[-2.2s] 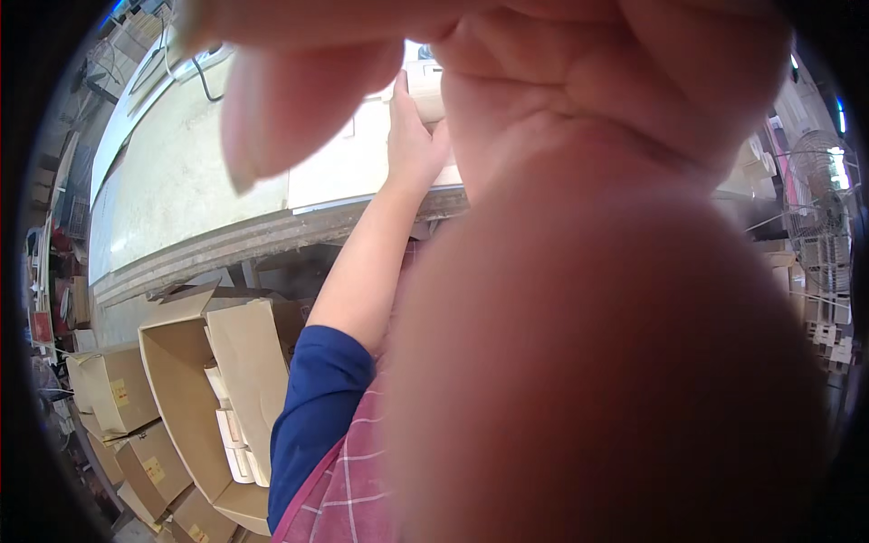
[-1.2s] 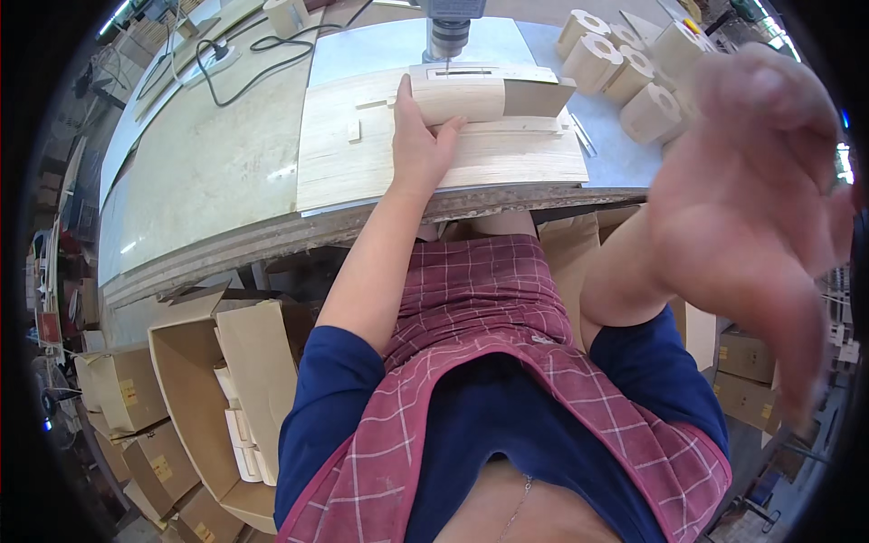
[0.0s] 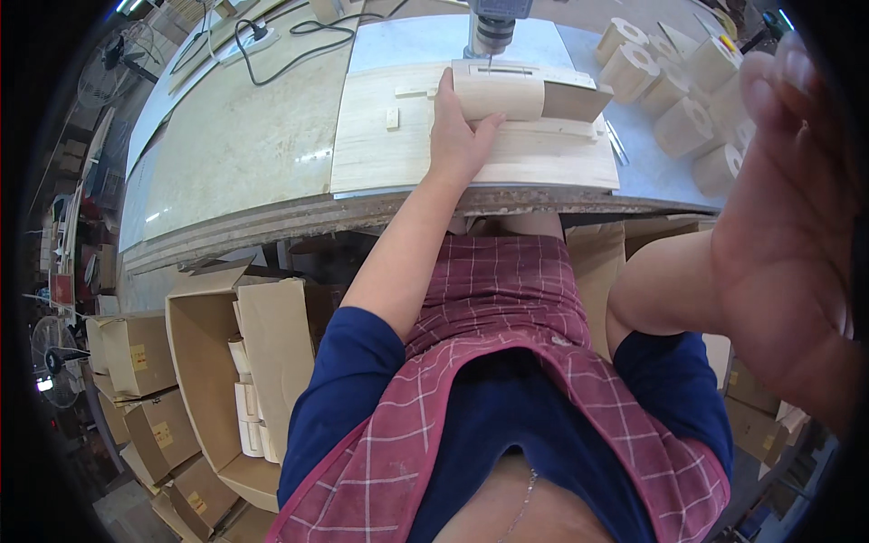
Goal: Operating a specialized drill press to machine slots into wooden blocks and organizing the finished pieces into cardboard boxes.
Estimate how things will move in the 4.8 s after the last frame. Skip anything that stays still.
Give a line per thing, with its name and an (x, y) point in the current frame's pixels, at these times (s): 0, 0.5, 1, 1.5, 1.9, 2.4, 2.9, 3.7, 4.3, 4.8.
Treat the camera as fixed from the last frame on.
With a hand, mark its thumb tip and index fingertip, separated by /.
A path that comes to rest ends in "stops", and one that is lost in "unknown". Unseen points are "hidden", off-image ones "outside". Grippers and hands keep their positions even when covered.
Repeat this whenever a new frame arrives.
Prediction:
grooved wooden cylinder block: (498, 96) (500, 98) (498, 98) (498, 98) (479, 148) (458, 214) (416, 232) (470, 248) (478, 144) (474, 105)
wooden jig with slotted metal guide: (559, 98) (561, 99) (559, 100) (560, 103) (554, 154) (572, 223) (567, 243) (564, 245) (545, 143) (537, 104)
left hand: (502, 118)/(446, 74) (501, 120)/(446, 75) (500, 121)/(444, 77) (495, 124)/(446, 78) (458, 190)/(413, 120) (435, 255)/(370, 171) (366, 202)/(359, 183) (410, 204)/(420, 198) (471, 153)/(426, 110) (473, 127)/(421, 83)

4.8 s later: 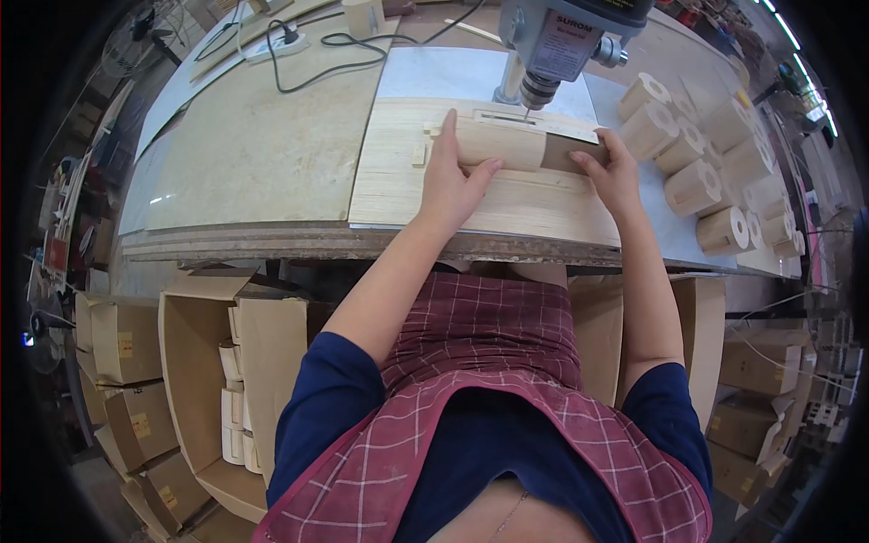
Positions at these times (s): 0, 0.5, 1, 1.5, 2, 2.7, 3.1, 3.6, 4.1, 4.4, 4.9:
grooved wooden cylinder block: (500, 143) (489, 142) (494, 144) (494, 141) (494, 141) (493, 139) (491, 138) (522, 144) stops
wooden jig with slotted metal guide: (559, 148) (551, 149) (557, 149) (558, 148) (555, 149) (555, 147) (555, 146) (582, 154) (579, 154) (575, 152) (572, 150)
drill press feed lever with red knob: hidden hidden hidden (642, 49) (630, 73) (615, 101) (623, 75) (634, 38) (630, 71) (619, 90) (611, 95)
left hand: (496, 165)/(450, 113) (492, 170)/(444, 118) (497, 166)/(445, 117) (498, 165)/(447, 115) (497, 165)/(446, 115) (497, 164)/(446, 115) (495, 163)/(445, 114) (518, 169)/(473, 116) stops
right hand: (572, 155)/(591, 137) (594, 141)/(604, 115) outside (674, 10)/(676, 25) (632, 91)/(639, 110) (588, 122)/(598, 133) outside/(668, 16) outside (640, 83)/(642, 100) (612, 115)/(614, 123) (592, 126)/(597, 129)

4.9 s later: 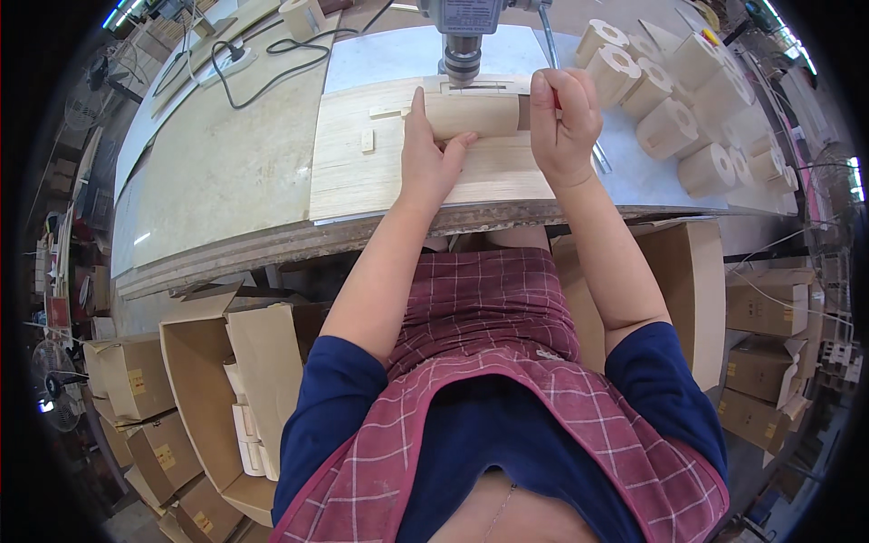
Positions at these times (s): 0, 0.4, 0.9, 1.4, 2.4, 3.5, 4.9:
grooved wooden cylinder block: (471, 113) (475, 113) (475, 112) (432, 159) (392, 224) (461, 134) (435, 113)
wooden jig with slotted metal guide: (524, 110) (540, 112) (539, 113) (530, 162) (521, 211) (528, 134) (500, 109)
drill press feed lever with red knob: (550, 45) outside outside outside outside outside hidden
left hand: (472, 137)/(418, 96) (471, 138)/(417, 96) (473, 139)/(419, 96) (406, 196)/(371, 135) (357, 194)/(336, 178) (458, 161)/(403, 112) (438, 138)/(384, 95)
right hand: (530, 78)/(537, 81) outside outside (573, 157)/(575, 136) (587, 211)/(594, 191) (538, 140)/(552, 115) outside

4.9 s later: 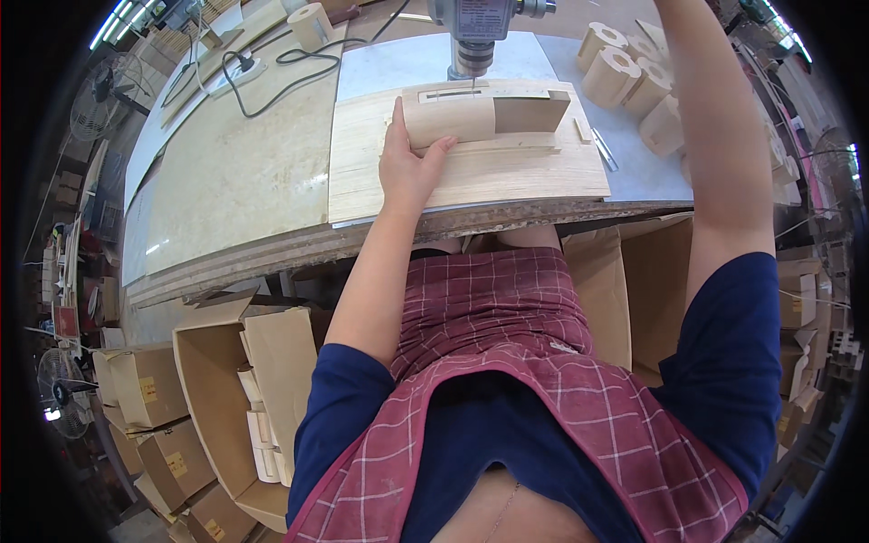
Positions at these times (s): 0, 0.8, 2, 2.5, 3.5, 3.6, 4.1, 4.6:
grooved wooden cylinder block: (449, 117) (453, 113) (451, 115) (472, 114) (481, 112) stops
wooden jig with slotted metal guide: (512, 113) (516, 109) (514, 112) (534, 111) (537, 111) (536, 111) (533, 111) (544, 111)
drill press feed lever with red knob: hidden hidden (558, 39) outside (559, 35) (557, 39) (555, 42) outside
left hand: (453, 141)/(399, 100) (456, 137)/(403, 97) (454, 138)/(402, 98) (470, 139)/(419, 93) (479, 139)/(428, 95) unknown
right hand: outside outside/(593, 16) (551, 65)/(557, 71) outside (549, 64)/(557, 74) (544, 74)/(549, 78) (541, 79)/(548, 76) outside

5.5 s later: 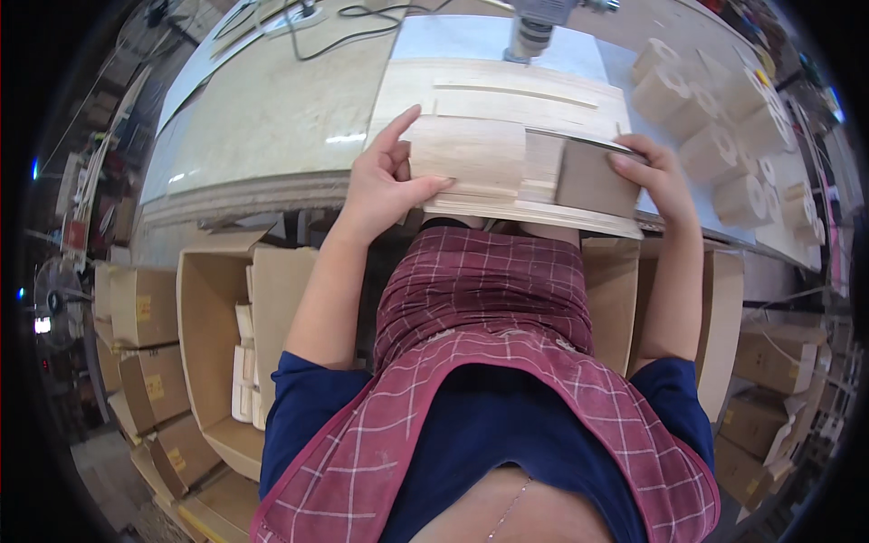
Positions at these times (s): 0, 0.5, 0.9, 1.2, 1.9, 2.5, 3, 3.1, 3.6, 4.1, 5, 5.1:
grooved wooden cylinder block: (466, 159) (335, 205) (221, 306) (239, 323) (253, 319) hidden hidden hidden hidden hidden hidden hidden
wooden jig with slotted metal guide: (557, 183) (562, 159) (584, 146) (589, 142) (594, 162) (588, 161) (590, 161) (592, 159) (583, 154) (583, 154) (596, 161) (596, 161)
grooved wooden cylinder block: (770, 133) (770, 133) (770, 133) (770, 133) (770, 133) (770, 133) (770, 133) (770, 133) (763, 134) (688, 145) (510, 136) (513, 136)
left hand: (446, 178)/(414, 110) (281, 226)/(301, 207) (208, 329)/(207, 326) (229, 333)/(227, 335) (279, 338)/(277, 338) (220, 256)/(207, 248) (324, 203)/(308, 173) (338, 203)/(323, 172) (399, 200)/(386, 160) (615, 233)/(619, 143) (495, 150)/(454, 96) (498, 150)/(459, 95)
right hand: (612, 162)/(609, 148) (636, 160)/(632, 142) (646, 156)/(643, 137) (656, 156)/(653, 136) (656, 177)/(656, 158) (640, 172)/(640, 151) (639, 175)/(640, 147) (648, 173)/(649, 145) (756, 129)/(779, 135) (719, 169)/(713, 153) (642, 167)/(657, 145) (643, 164)/(659, 146)

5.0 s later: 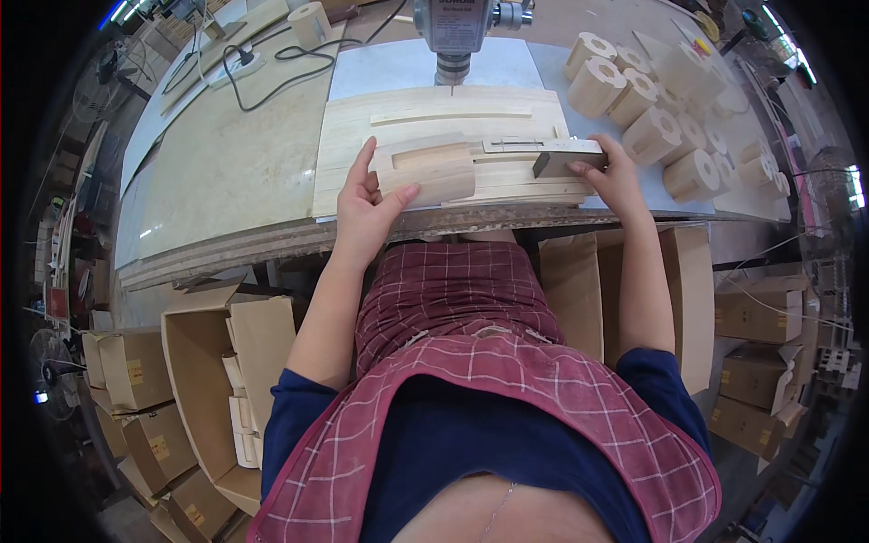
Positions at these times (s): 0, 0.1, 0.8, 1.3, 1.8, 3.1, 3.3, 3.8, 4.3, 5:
wooden jig with slotted metal guide: (530, 166) (530, 165) (514, 162) (517, 122) (501, 123) (497, 124) (498, 123) (498, 124) (497, 123) (522, 124)
drill press feed lever with red knob: outside outside outside outside hidden (542, 24) (543, 31) (542, 54) (537, 59) (530, 7)
grooved wooden cylinder block: (426, 171) (430, 169) (450, 158) (456, 120) (437, 122) (433, 124) (433, 121) (434, 122) (433, 122) (461, 120)
left hand: (415, 186)/(374, 139) (419, 185)/(379, 137) (450, 183)/(397, 123) (456, 143)/(404, 104) (446, 148)/(390, 109) (440, 147)/(384, 109) (443, 147)/(387, 107) (442, 146)/(386, 107) (443, 147)/(386, 106) (465, 145)/(412, 106)
right hand: (570, 166)/(585, 141) (571, 163)/(587, 141) (526, 164)/(547, 135) (523, 127)/(547, 103) (507, 126)/(531, 94) (548, 26)/(551, 24) (543, 46)/(554, 58) (525, 83)/(532, 89) (515, 94)/(524, 97) outside

